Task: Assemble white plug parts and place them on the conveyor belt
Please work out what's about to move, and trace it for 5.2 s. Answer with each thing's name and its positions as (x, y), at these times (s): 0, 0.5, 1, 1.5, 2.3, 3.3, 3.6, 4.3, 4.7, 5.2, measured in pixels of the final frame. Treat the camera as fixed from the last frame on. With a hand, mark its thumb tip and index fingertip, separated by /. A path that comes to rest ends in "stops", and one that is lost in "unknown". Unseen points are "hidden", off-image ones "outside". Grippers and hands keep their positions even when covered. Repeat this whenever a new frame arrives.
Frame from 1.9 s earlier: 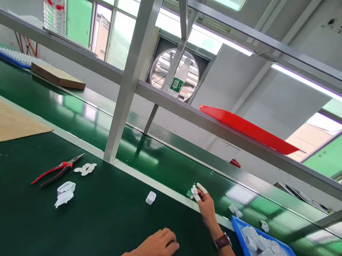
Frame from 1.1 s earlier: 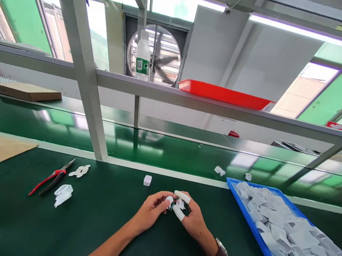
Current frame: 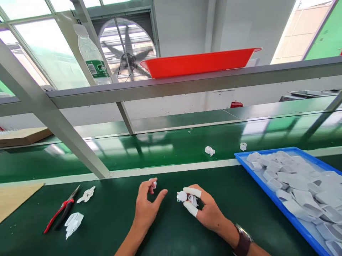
white wired plug insert with prongs: (186, 198) (186, 200) (182, 206) (183, 207) (189, 209) (187, 208) (183, 207) (164, 164) (155, 161) (143, 158)
white plastic plug shell: (154, 184) (170, 195) (174, 204) (176, 204) (176, 205) (177, 204) (176, 205) (165, 160) (140, 160) (140, 160)
white wired plug insert with prongs: (243, 146) (243, 146) (243, 146) (243, 146) (243, 146) (243, 146) (243, 146) (243, 146) (243, 146) (204, 166)
left hand: (164, 191)/(157, 180) (170, 198)/(169, 187) (174, 207)/(175, 198) (175, 207)/(178, 197) (177, 209)/(179, 199) (179, 208)/(181, 196) (178, 209)/(181, 197) (165, 164)/(165, 158) (165, 161)/(166, 149) (180, 166)/(181, 164)
right hand: (187, 203)/(184, 191) (188, 204)/(184, 195) (188, 212)/(180, 202) (188, 211)/(179, 202) (184, 212)/(178, 202) (186, 211)/(177, 202) (186, 211)/(176, 203) (178, 211)/(173, 206) (179, 204)/(177, 206) (178, 209)/(181, 210)

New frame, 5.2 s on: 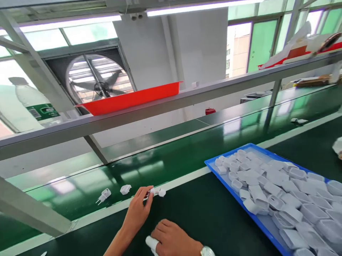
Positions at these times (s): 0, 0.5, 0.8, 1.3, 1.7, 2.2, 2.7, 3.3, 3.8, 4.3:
white wired plug insert with prongs: (157, 192) (141, 235) (145, 242) (142, 238) (142, 238) (151, 226) (139, 247) (136, 242) (142, 230) (135, 239)
white plastic plug shell: hidden hidden hidden hidden (148, 247) (136, 233) (124, 237) (124, 237) (124, 237) (133, 239)
left hand: (150, 192)/(153, 188) (143, 237)/(143, 227) (152, 253)/(155, 233) outside/(155, 239) (148, 253)/(146, 228) (142, 239)/(139, 222) (147, 248)/(147, 233) (141, 247)/(144, 226) (138, 240)/(130, 218) (139, 241)/(137, 225)
right hand: (151, 247)/(156, 247) (168, 232)/(167, 229) (246, 214)/(233, 210) (247, 193)/(233, 179) (157, 250)/(147, 222) (166, 232)/(156, 223) (155, 241)/(144, 230) (154, 235)/(145, 226) (156, 230)/(150, 218) (155, 237)/(144, 230)

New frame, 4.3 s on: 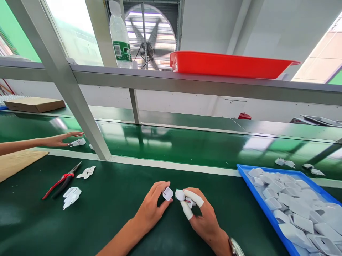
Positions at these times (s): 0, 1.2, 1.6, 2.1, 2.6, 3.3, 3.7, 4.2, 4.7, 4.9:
white wired plug insert with prongs: (183, 197) (179, 200) (179, 198) (178, 196) (180, 197) (180, 201) (174, 200) (181, 196) (194, 200) (189, 197)
white plastic plug shell: (168, 193) (174, 199) (174, 198) (172, 197) (174, 198) (172, 199) (170, 199) (172, 196) (183, 196) (181, 195)
left hand: (169, 197)/(171, 185) (169, 201)/(174, 193) (170, 202)/(175, 194) (169, 201)/(174, 193) (170, 203)/(175, 194) (172, 203)/(176, 194) stops
right hand: (187, 202)/(185, 193) (187, 216)/(177, 207) (186, 211)/(178, 205) (186, 210)/(179, 204) (184, 210)/(176, 201) (182, 208)/(178, 198) (182, 209)/(175, 199) (183, 209)/(173, 201) (183, 208)/(179, 196) (182, 207)/(176, 197)

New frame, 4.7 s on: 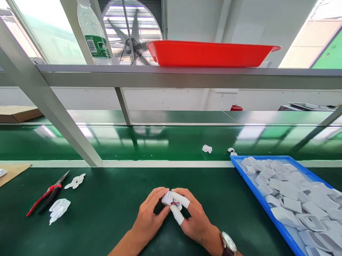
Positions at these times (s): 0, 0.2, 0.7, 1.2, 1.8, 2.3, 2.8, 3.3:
white wired plug insert with prongs: (176, 203) (171, 200) (154, 209) (155, 223) (163, 151) (171, 155) stops
white plastic plug shell: (167, 198) (164, 197) (149, 201) (148, 220) (157, 153) (163, 156) stops
white wired plug insert with prongs: (232, 151) (232, 151) (232, 151) (232, 151) (232, 151) (232, 151) (229, 152) (216, 196)
left hand: (168, 203)/(169, 192) (168, 203)/(170, 193) (168, 201)/(169, 191) (167, 205)/(173, 192) (150, 154)/(148, 151) (172, 160)/(174, 154) (196, 152)/(194, 151) (168, 180)/(164, 174)
right hand: (177, 207)/(171, 195) (176, 206)/(169, 197) (176, 197)/(170, 193) (172, 206)/(166, 200) (171, 200)/(166, 191) (168, 204)/(163, 194) (171, 201)/(167, 193) (171, 211)/(173, 203)

